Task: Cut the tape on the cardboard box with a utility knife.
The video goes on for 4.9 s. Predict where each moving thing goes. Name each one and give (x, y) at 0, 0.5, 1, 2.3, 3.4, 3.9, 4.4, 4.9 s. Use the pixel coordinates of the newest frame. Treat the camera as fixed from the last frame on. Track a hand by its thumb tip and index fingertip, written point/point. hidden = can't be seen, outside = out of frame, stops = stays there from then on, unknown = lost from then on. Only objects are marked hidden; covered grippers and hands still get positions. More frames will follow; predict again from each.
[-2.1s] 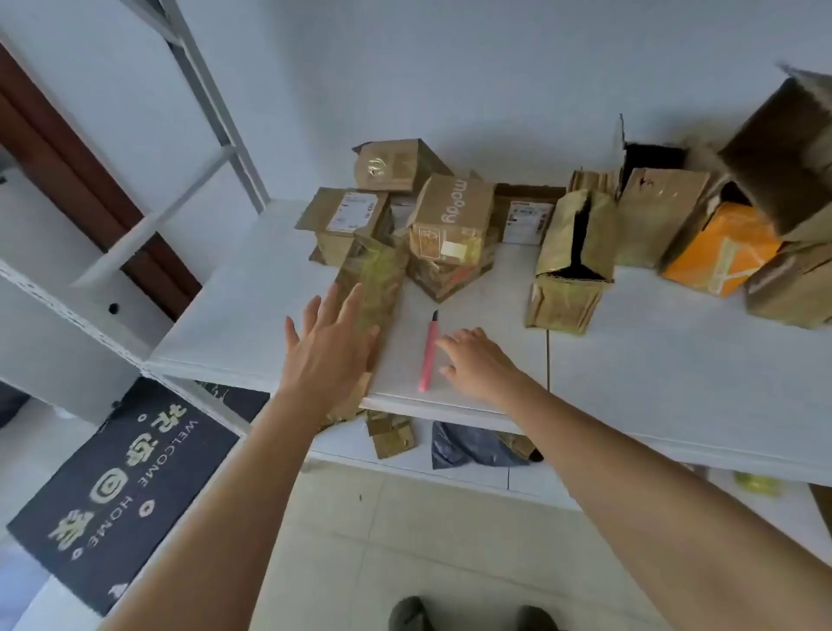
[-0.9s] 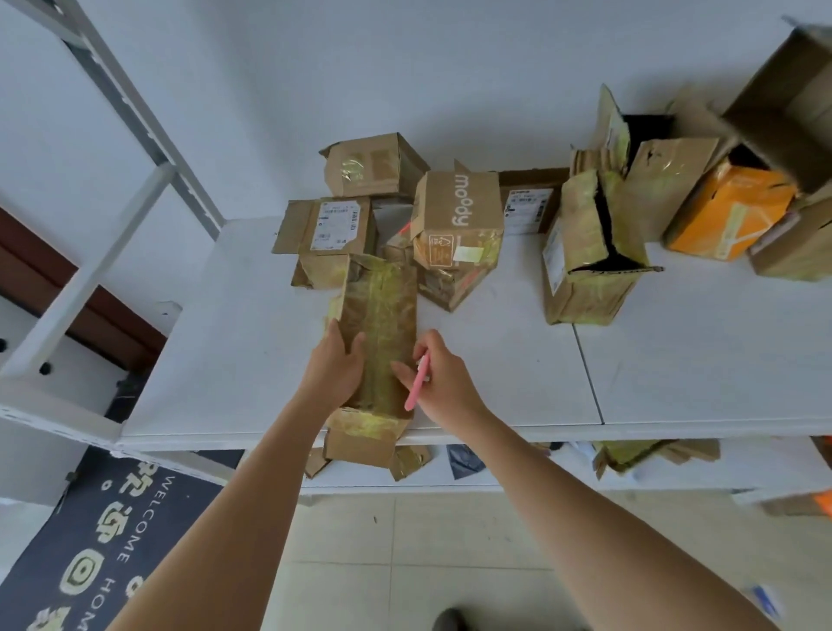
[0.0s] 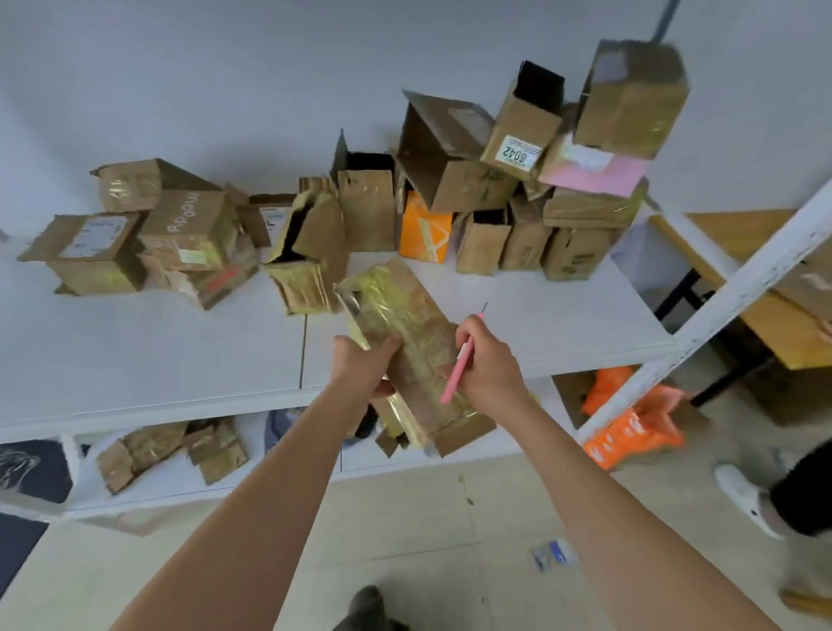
long cardboard box with yellowish tape: (411, 351) (506, 324) (511, 327) stops
pink utility knife: (459, 367) (556, 327) (572, 250) (509, 270) (520, 277) (532, 280) (533, 284) (548, 288)
left hand: (401, 335)/(364, 343) (501, 299)/(478, 313) (494, 301)/(474, 314) (482, 294)/(449, 291) stops
right hand: (451, 368)/(460, 351) (539, 333)/(557, 316) (558, 230)/(542, 246) (489, 264)/(486, 266) (496, 274)/(498, 274) (506, 281)/(510, 283) (502, 283)/(509, 285) (516, 288)/(525, 292)

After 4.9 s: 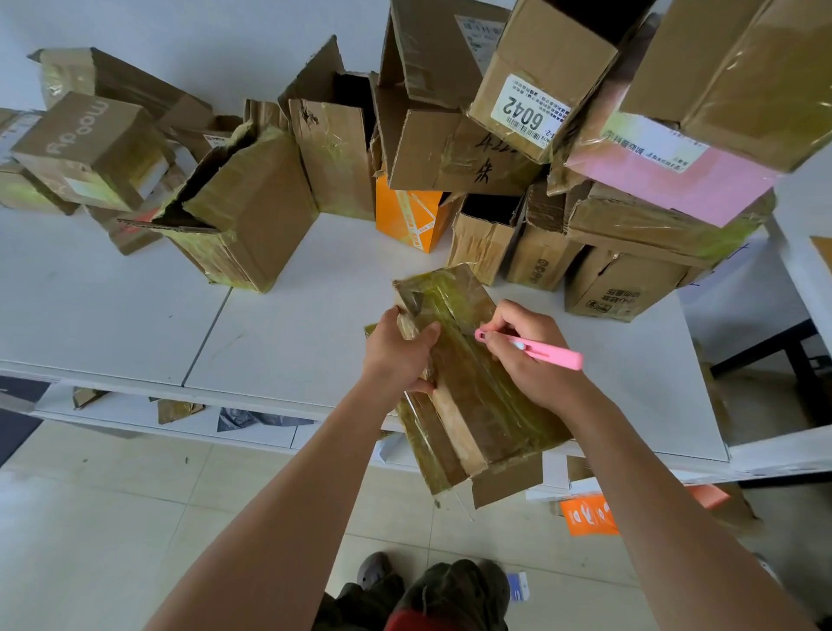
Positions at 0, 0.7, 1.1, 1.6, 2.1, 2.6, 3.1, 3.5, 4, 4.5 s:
long cardboard box with yellowish tape: (471, 380) (467, 380) (468, 378) (460, 373) (419, 337) (412, 335) (417, 339) (417, 354) (422, 350) (420, 347)
pink utility knife: (528, 347) (510, 359) (540, 359) (558, 433) (503, 346) (514, 377) (544, 429) (593, 431) (576, 403) (566, 410)
left hand: (435, 320)/(397, 304) (436, 319)/(401, 303) (435, 319)/(399, 304) (428, 318)/(398, 306) (446, 370)/(430, 310) (423, 376)/(406, 298) (429, 377)/(411, 299) (478, 384)/(406, 335) (483, 379)/(452, 290) (468, 375)/(451, 290)
right hand: (482, 332)/(490, 342) (470, 334)/(476, 337) (488, 350)/(493, 363) (509, 400)/(514, 417) (459, 335)/(463, 347) (467, 361)/(476, 373) (500, 398)/(504, 409) (550, 389)/(551, 399) (548, 359)/(548, 365) (551, 363)/(546, 368)

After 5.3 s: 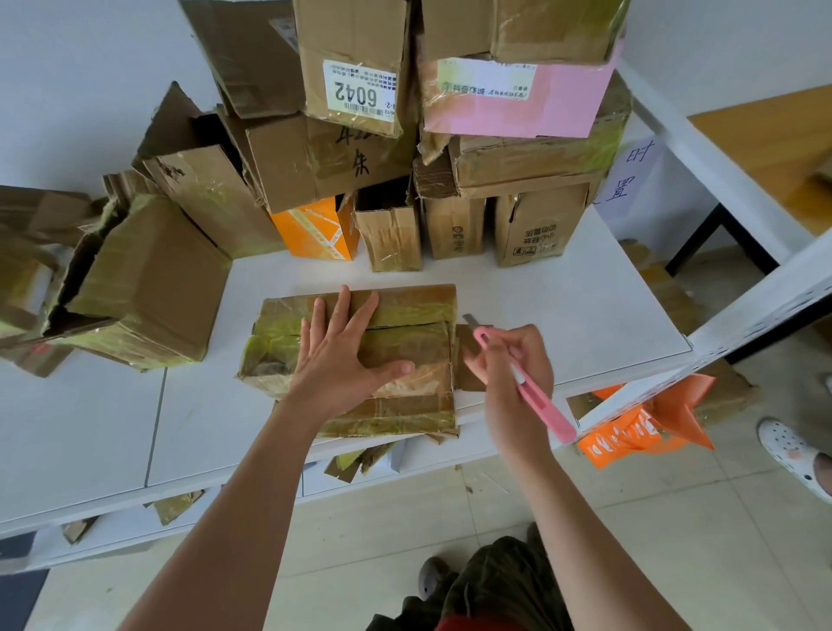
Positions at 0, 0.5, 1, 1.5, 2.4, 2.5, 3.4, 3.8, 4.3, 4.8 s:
long cardboard box with yellowish tape: (360, 355) (358, 355) (357, 354) (357, 356) (358, 352) (358, 351) (346, 379) (305, 358) (309, 369) (312, 371)
pink utility knife: (523, 381) (509, 360) (502, 355) (498, 369) (496, 366) (491, 372) (508, 388) (439, 417) (482, 371) (474, 388)
left hand: (415, 361)/(374, 288) (414, 362)/(374, 288) (414, 362)/(374, 287) (414, 361)/(372, 287) (415, 358)/(372, 285) (415, 357)/(372, 285) (339, 337)/(277, 309) (283, 342)/(235, 322) (386, 380)/(358, 313) (371, 407)/(352, 316)
right hand: (485, 339)/(483, 345) (484, 322)/(480, 326) (479, 318)/(476, 321) (475, 332)/(475, 335) (470, 331)/(468, 332) (465, 333)/(464, 339) (473, 345)/(475, 353) (417, 369)/(414, 373) (453, 332)/(449, 335) (441, 345)/(441, 352)

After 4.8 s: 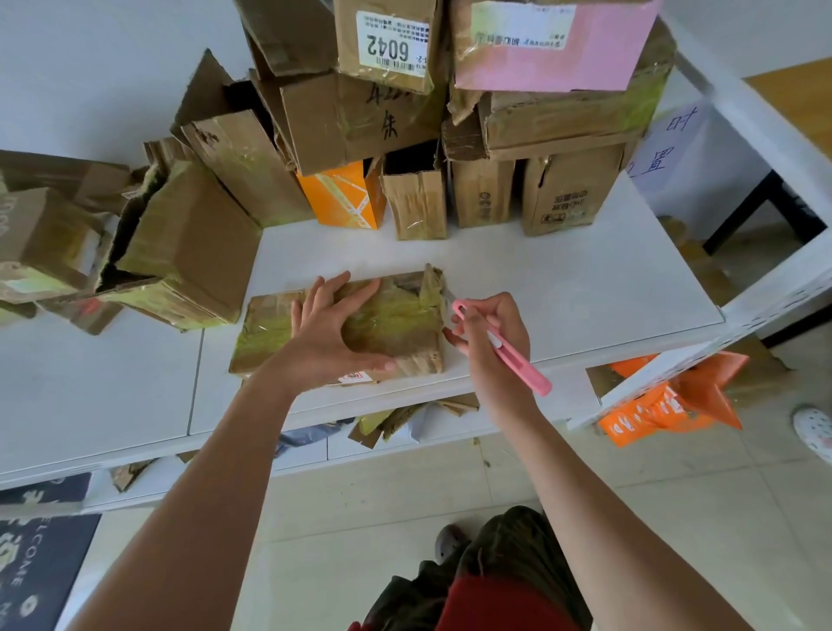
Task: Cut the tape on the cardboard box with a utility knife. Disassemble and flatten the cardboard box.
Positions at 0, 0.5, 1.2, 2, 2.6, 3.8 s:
pink utility knife: (499, 345) (495, 357) (504, 362) (505, 368) (533, 322) (498, 307)
left hand: (397, 364)/(379, 279) (399, 362)/(379, 280) (398, 361)/(379, 277) (398, 359)/(379, 276) (399, 338)/(376, 277) (332, 329)/(283, 294)
right hand: (466, 307)/(466, 313) (466, 318)/(467, 329) (472, 324)/(471, 330) (472, 328)/(472, 334) (535, 299)/(529, 294) (364, 315)/(351, 286)

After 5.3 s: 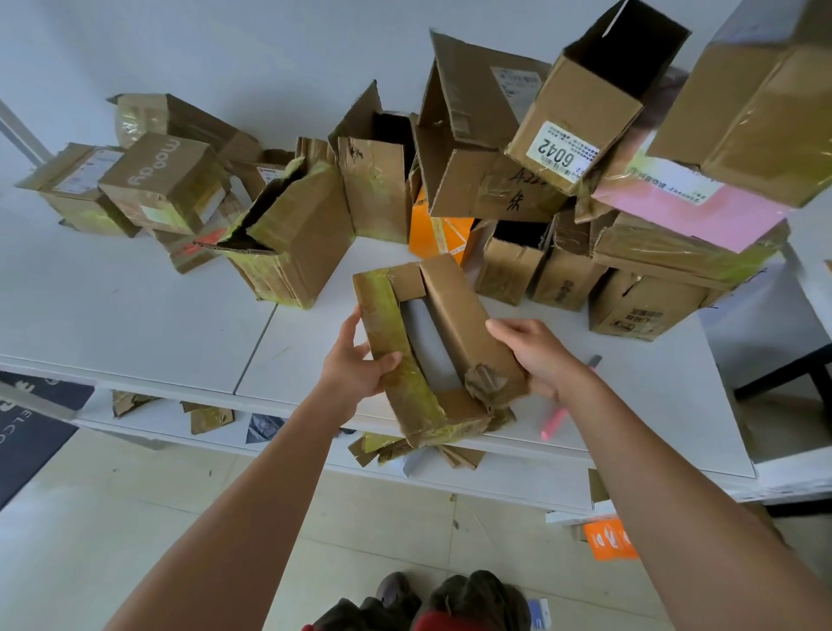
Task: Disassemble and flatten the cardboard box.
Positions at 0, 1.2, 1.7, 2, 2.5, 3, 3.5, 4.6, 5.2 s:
long cardboard box with yellowish tape: (434, 351) (429, 354) (420, 376) (361, 402) (359, 403) (360, 403) (387, 406) stops
pink utility knife: (568, 401) (568, 401) (568, 401) (568, 401) (568, 401) (568, 401) (570, 410) (542, 358) (546, 366)
left hand: (399, 356)/(363, 307) (414, 337)/(373, 306) (393, 371)/(386, 290) (384, 350)/(378, 309) (385, 321)/(396, 311) (392, 327)/(397, 311) (420, 352)/(424, 314) (428, 357)/(432, 323) (427, 353)/(432, 322)
right hand: (483, 323)/(476, 328) (462, 347)/(459, 308) (449, 304)/(460, 272) (423, 329)/(436, 339) (424, 334)/(432, 344) (427, 334)/(430, 349) (603, 422)/(589, 408) (486, 340)/(489, 337) (491, 344)/(502, 359)

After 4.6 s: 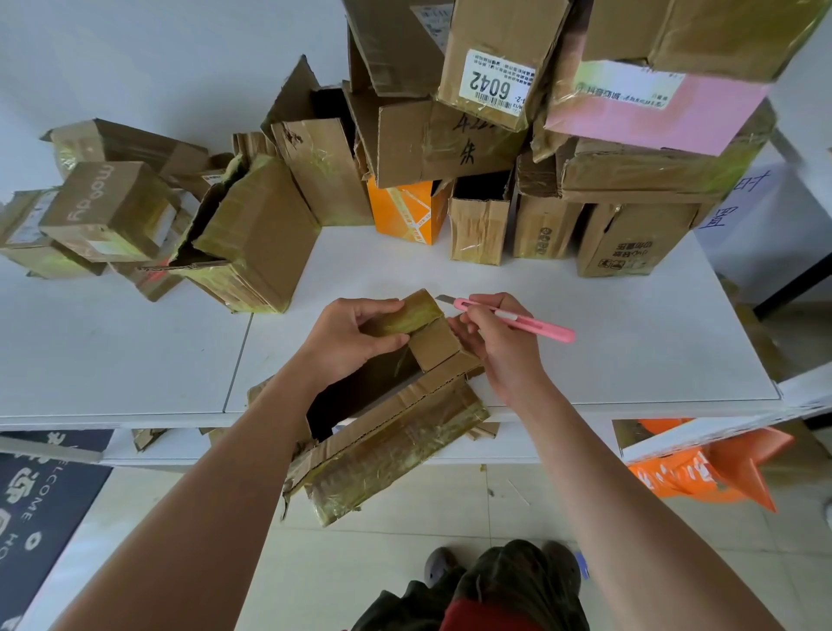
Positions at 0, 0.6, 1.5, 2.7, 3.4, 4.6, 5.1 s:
long cardboard box with yellowish tape: (377, 401) (377, 400) (374, 401) (387, 385) (376, 390) (361, 339) (356, 315)
pink utility knife: (511, 319) (516, 327) (516, 333) (512, 357) stops
left hand: (405, 339)/(404, 303) (404, 335)/(404, 301) (401, 331)/(401, 300) (420, 331)/(403, 285) (340, 328)/(344, 342) (311, 352)/(280, 275) (283, 370)/(259, 279)
right hand: (462, 310)/(464, 306) (467, 313)/(480, 326) (471, 325)/(485, 332) (490, 272)/(480, 261) (413, 332)/(458, 301) (416, 288)/(443, 290) (434, 333)/(448, 301)

